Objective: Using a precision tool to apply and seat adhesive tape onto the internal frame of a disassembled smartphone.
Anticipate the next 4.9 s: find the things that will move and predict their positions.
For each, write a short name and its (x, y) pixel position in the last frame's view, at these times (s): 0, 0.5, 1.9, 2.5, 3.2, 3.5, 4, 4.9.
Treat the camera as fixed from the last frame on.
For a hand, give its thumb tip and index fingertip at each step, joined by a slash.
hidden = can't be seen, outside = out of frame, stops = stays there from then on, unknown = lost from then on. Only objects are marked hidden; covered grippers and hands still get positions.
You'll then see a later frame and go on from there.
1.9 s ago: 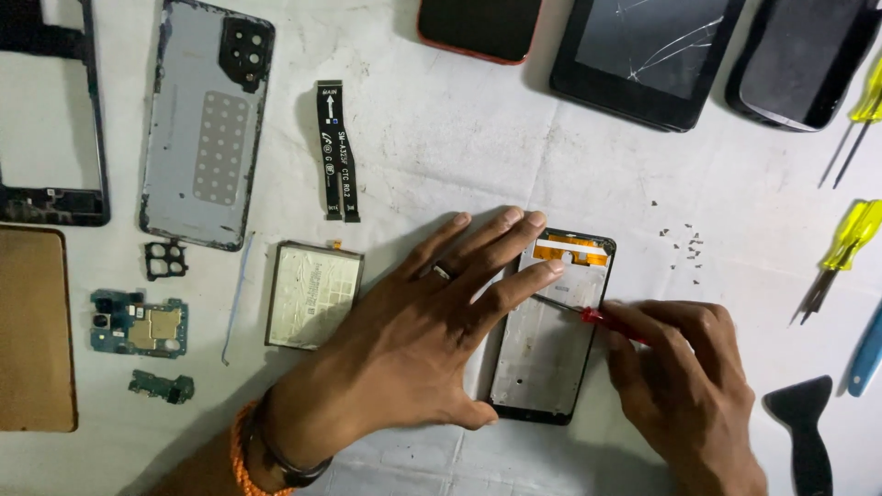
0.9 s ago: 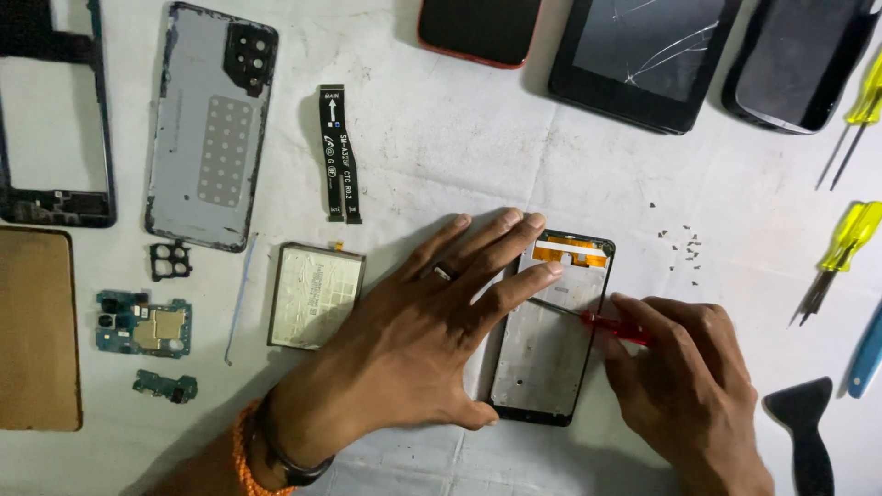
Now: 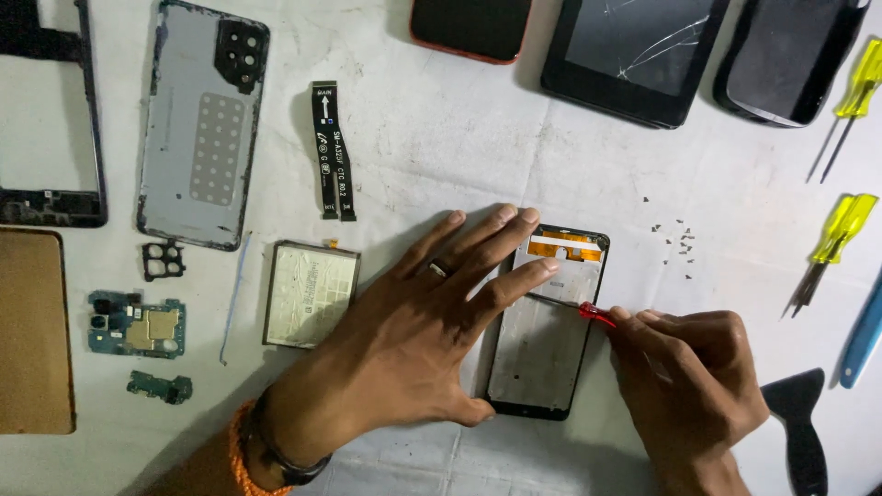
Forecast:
right hand: (612, 311)/(624, 319) (614, 301)/(630, 311) (605, 303)/(621, 293) (604, 319)/(601, 308) (599, 317)/(601, 303) (595, 314)/(597, 308) (598, 328)/(607, 313) (600, 328)/(607, 312)

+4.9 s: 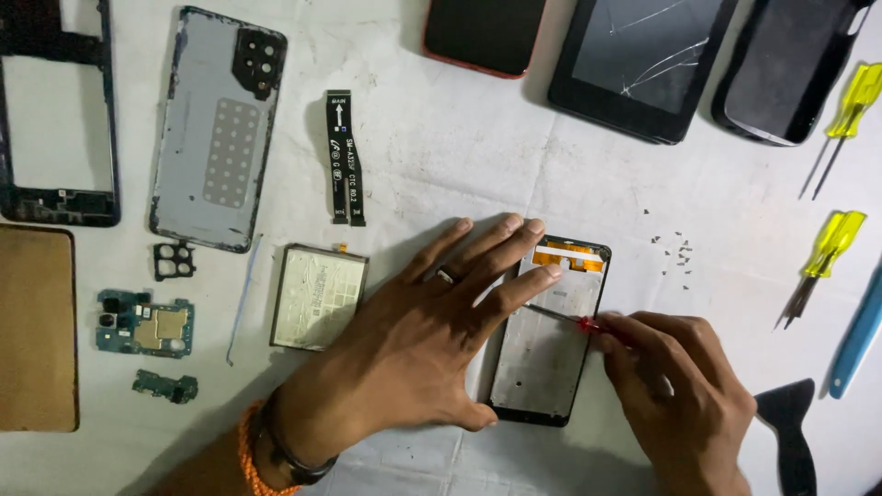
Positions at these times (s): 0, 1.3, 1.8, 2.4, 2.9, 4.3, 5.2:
left hand: (495, 426)/(554, 266) (494, 420)/(559, 270) (494, 421)/(558, 272) (495, 426)/(557, 273) (499, 428)/(558, 271) (499, 425)/(564, 278) (496, 429)/(565, 290)
right hand: (602, 333)/(609, 318) (607, 336)/(623, 319) (606, 338)/(623, 340) (609, 337)/(619, 318) (603, 338)/(614, 333) (608, 352)/(611, 331) (608, 360)/(634, 327)

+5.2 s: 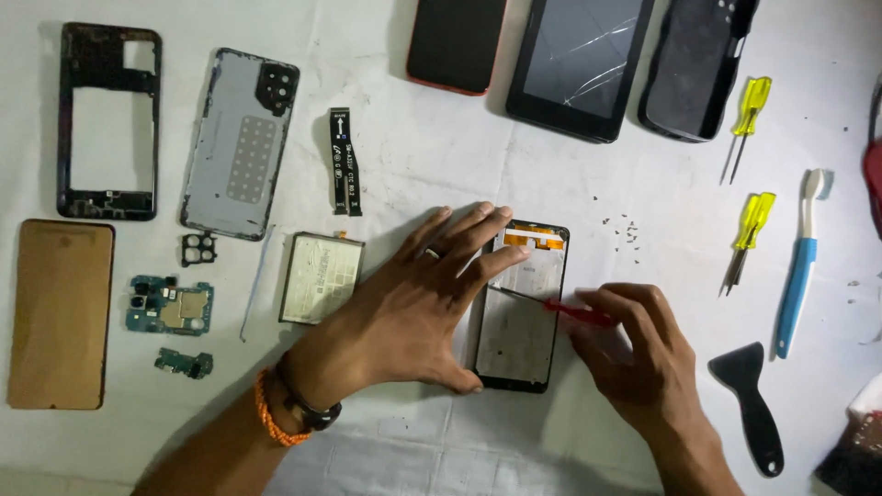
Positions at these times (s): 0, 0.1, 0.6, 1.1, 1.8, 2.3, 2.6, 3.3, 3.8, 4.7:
red-handled precision screwdriver: (554, 306) (552, 304) (552, 303) (552, 303) (549, 303) (551, 307) (552, 308) (551, 306) (569, 304) (577, 309)
left hand: (478, 392)/(523, 251) (478, 395)/(523, 251) (478, 392)/(523, 255) (480, 392)/(525, 250) (477, 391)/(522, 248) (483, 392)/(523, 256) (481, 394)/(522, 260) (482, 395)/(523, 255) (479, 396)/(518, 250) (486, 410)/(524, 247)
right hand: (570, 323)/(586, 289) (577, 324)/(572, 292) (568, 312)/(579, 298) (569, 308)/(576, 302) (567, 314)/(578, 301) (579, 325)/(569, 300) (569, 324)/(577, 306) (573, 318)/(581, 298) (586, 312)/(585, 303) (609, 311)/(591, 300)

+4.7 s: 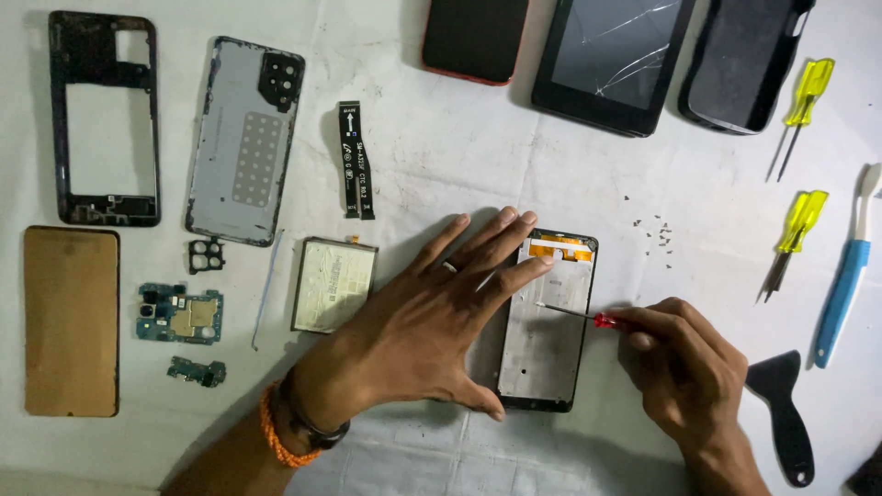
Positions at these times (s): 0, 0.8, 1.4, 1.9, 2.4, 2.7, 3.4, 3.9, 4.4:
red-handled precision screwdriver: (604, 321) (647, 377) outside (827, 430) outside outside (877, 484) (798, 352) (692, 315)
phone display panel with silver back and orange flex cable: (547, 321) (548, 308) (553, 318) (553, 318) (553, 318) (553, 318) (553, 318) (557, 324) (540, 341)
left hand: (504, 424)/(549, 259) (616, 396)/(554, 399) (477, 401)/(482, 435) (616, 360)/(640, 348) outside outside outside (530, 269)/(574, 283) (506, 358)/(501, 290)
right hand: (640, 326)/(618, 312) (662, 358)/(650, 366) outside (844, 434)/(808, 399) outside outside outside/(858, 445) (807, 364)/(791, 349) (695, 327)/(691, 317)

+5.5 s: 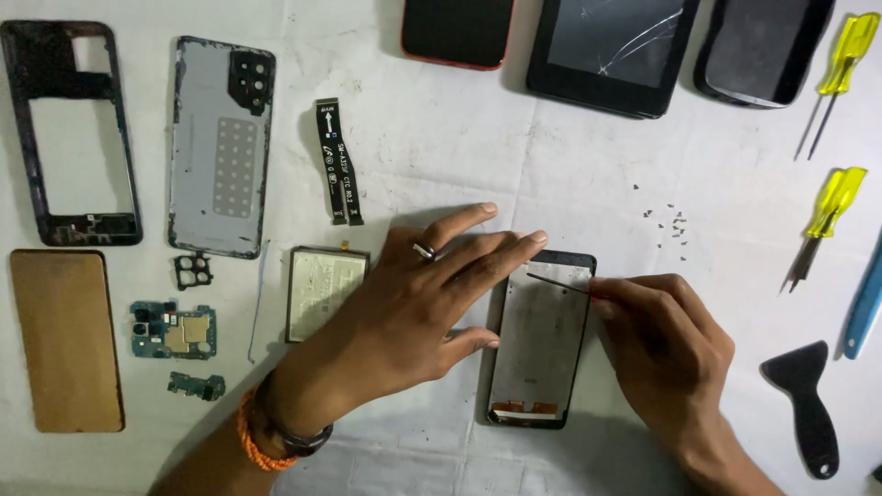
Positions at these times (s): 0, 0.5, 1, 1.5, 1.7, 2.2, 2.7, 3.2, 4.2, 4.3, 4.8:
red-handled precision screwdriver: (591, 293) (575, 277) (587, 285) (581, 287) (575, 287) (635, 288) (677, 283) (599, 337) (583, 290) (578, 287) (577, 287)
phone display panel with silver back and orange flex cable: (540, 339) (536, 334) (535, 329) (537, 325) (535, 329) (540, 325) (568, 336) (582, 343) (552, 338) (551, 337) (548, 330)
left hand: (494, 347)/(538, 241) (500, 336)/(536, 240) (504, 340)/(530, 243) (502, 339)/(532, 239) (500, 338)/(530, 239) (514, 320)/(531, 246) (530, 230)/(521, 288) (570, 254)/(544, 294) (516, 331)/(529, 242) (507, 327)/(529, 243) (532, 344)/(533, 238)
right hand: (602, 297)/(598, 285) (588, 282)/(578, 270) (590, 286)/(593, 272) (581, 287)/(592, 280) (575, 285)/(584, 280) (640, 281)/(642, 286) (690, 280)/(682, 276) (601, 333)/(607, 335) (586, 289)/(595, 281) stops

